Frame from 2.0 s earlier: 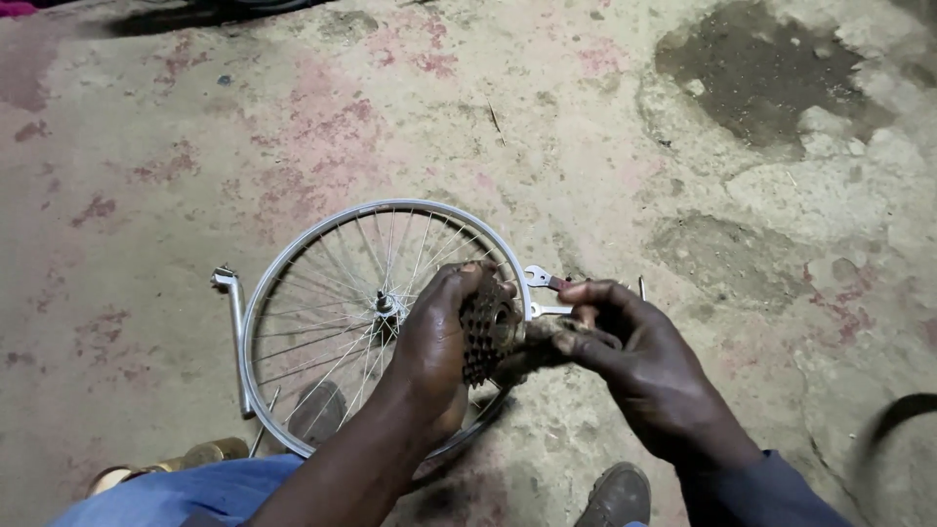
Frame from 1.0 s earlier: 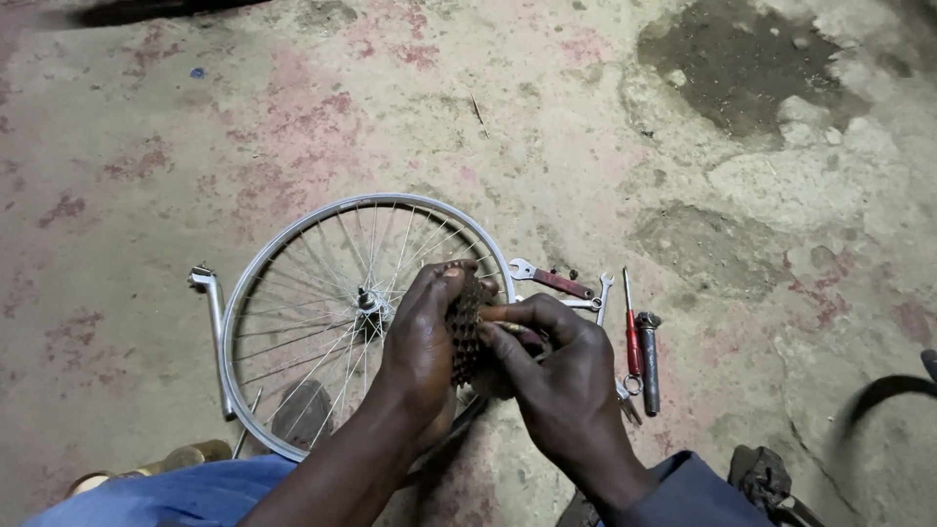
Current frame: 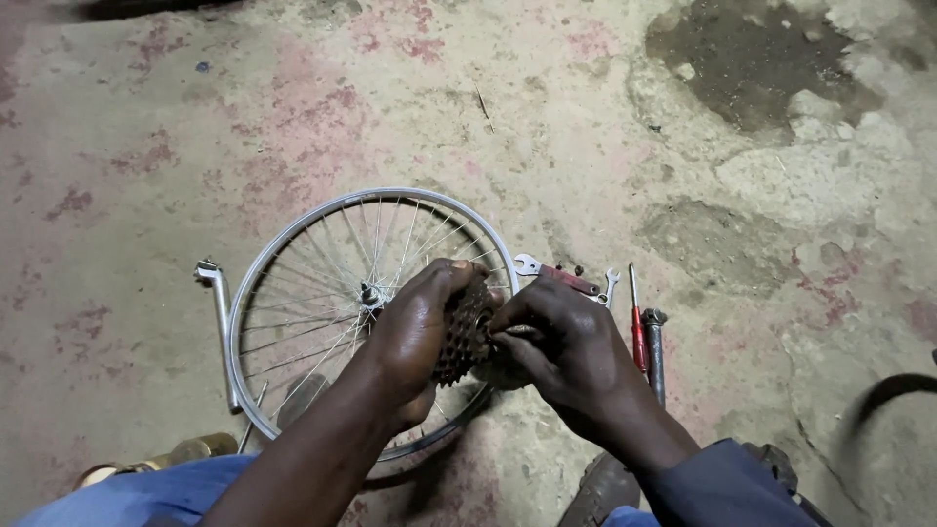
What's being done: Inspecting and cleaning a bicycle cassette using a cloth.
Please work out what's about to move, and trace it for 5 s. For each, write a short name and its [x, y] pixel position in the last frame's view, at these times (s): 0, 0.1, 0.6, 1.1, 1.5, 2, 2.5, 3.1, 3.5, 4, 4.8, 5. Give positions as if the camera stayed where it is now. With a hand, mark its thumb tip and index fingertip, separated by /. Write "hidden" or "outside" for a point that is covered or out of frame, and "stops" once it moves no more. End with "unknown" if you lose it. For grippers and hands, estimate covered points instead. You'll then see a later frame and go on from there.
dirty cloth rag: [507, 363] [504, 363] [509, 360] [500, 362] [490, 364] [488, 350] [503, 356] [509, 361] [510, 363] [501, 360] [493, 362] [486, 367]
right hand: [508, 342]/[504, 337] [509, 339]/[506, 320] [498, 340]/[497, 329] [485, 329]/[485, 317] [494, 365]/[465, 331] [511, 370]/[479, 354] [514, 340]/[500, 318] [499, 326]/[486, 315] [491, 328]/[486, 320] [489, 327]/[480, 322] [474, 344]/[472, 328] [493, 357]/[468, 345]

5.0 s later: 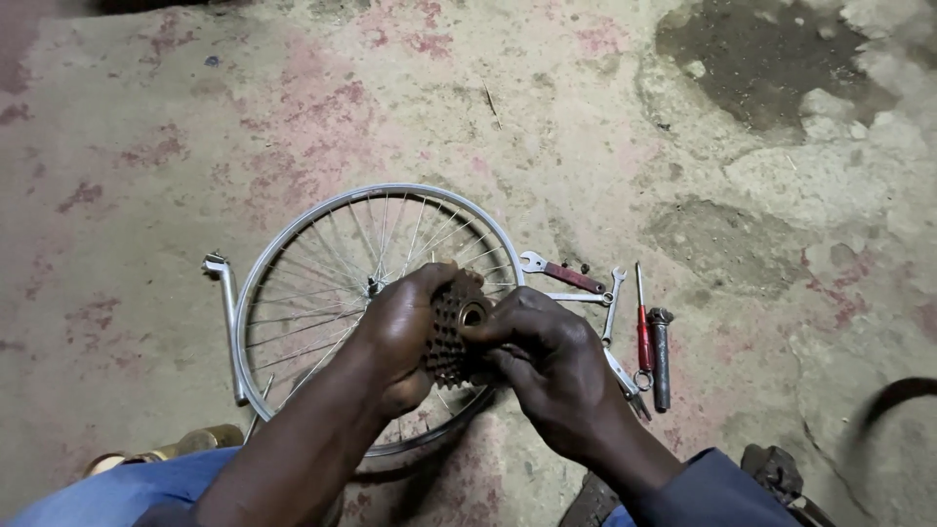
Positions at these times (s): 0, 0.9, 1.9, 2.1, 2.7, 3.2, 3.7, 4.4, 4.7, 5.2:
rusty bicycle cassette: [455, 328] [469, 337] [475, 311] [483, 303] [490, 305] [494, 303] [478, 306] [480, 315] [474, 311] [496, 304]
dirty cloth rag: [486, 366] [534, 336] [524, 342] [530, 341] [535, 337] [521, 337] [507, 365] [555, 330] [545, 308] [570, 292]
left hand: [445, 271]/[476, 284] [457, 270]/[495, 297] [468, 282]/[486, 265] [478, 287]/[493, 293] [484, 271]/[519, 292] [486, 279]/[520, 275] [465, 272]/[498, 291] [449, 264]/[508, 279] [441, 263]/[499, 268] [459, 262]/[529, 258]
right hand: [493, 357]/[468, 344] [533, 312]/[534, 296] [519, 310]/[517, 299] [528, 293]/[524, 287] [527, 298]/[535, 295] [524, 310]/[525, 307] [520, 349]/[492, 332] [553, 282]/[551, 273] [555, 297]/[554, 279] [565, 269]/[557, 269]

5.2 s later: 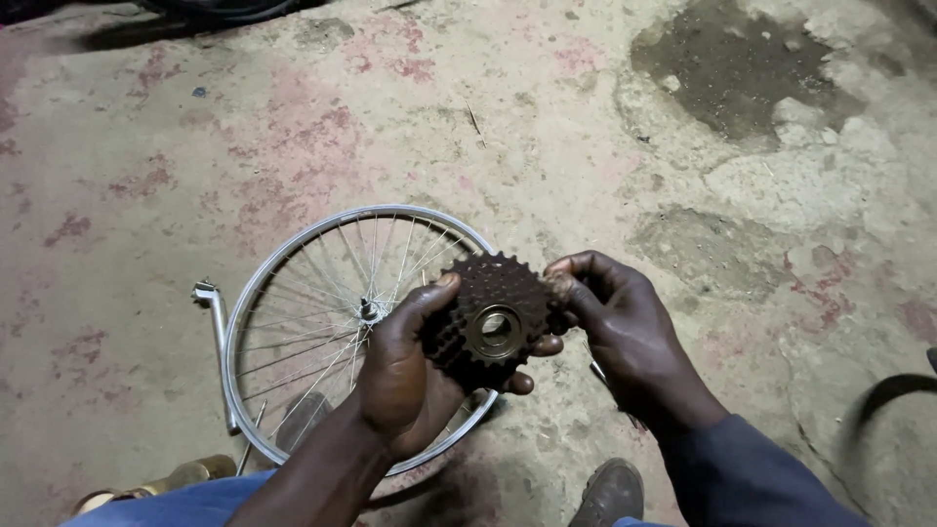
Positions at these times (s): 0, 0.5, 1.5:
rusty bicycle cassette: [488, 319] [478, 308] [518, 344]
left hand: [450, 280]/[517, 274] [442, 267]/[490, 272] [491, 279]/[558, 336]
right hand: [553, 282]/[546, 282] [553, 288]/[552, 297] [495, 410]/[524, 284]

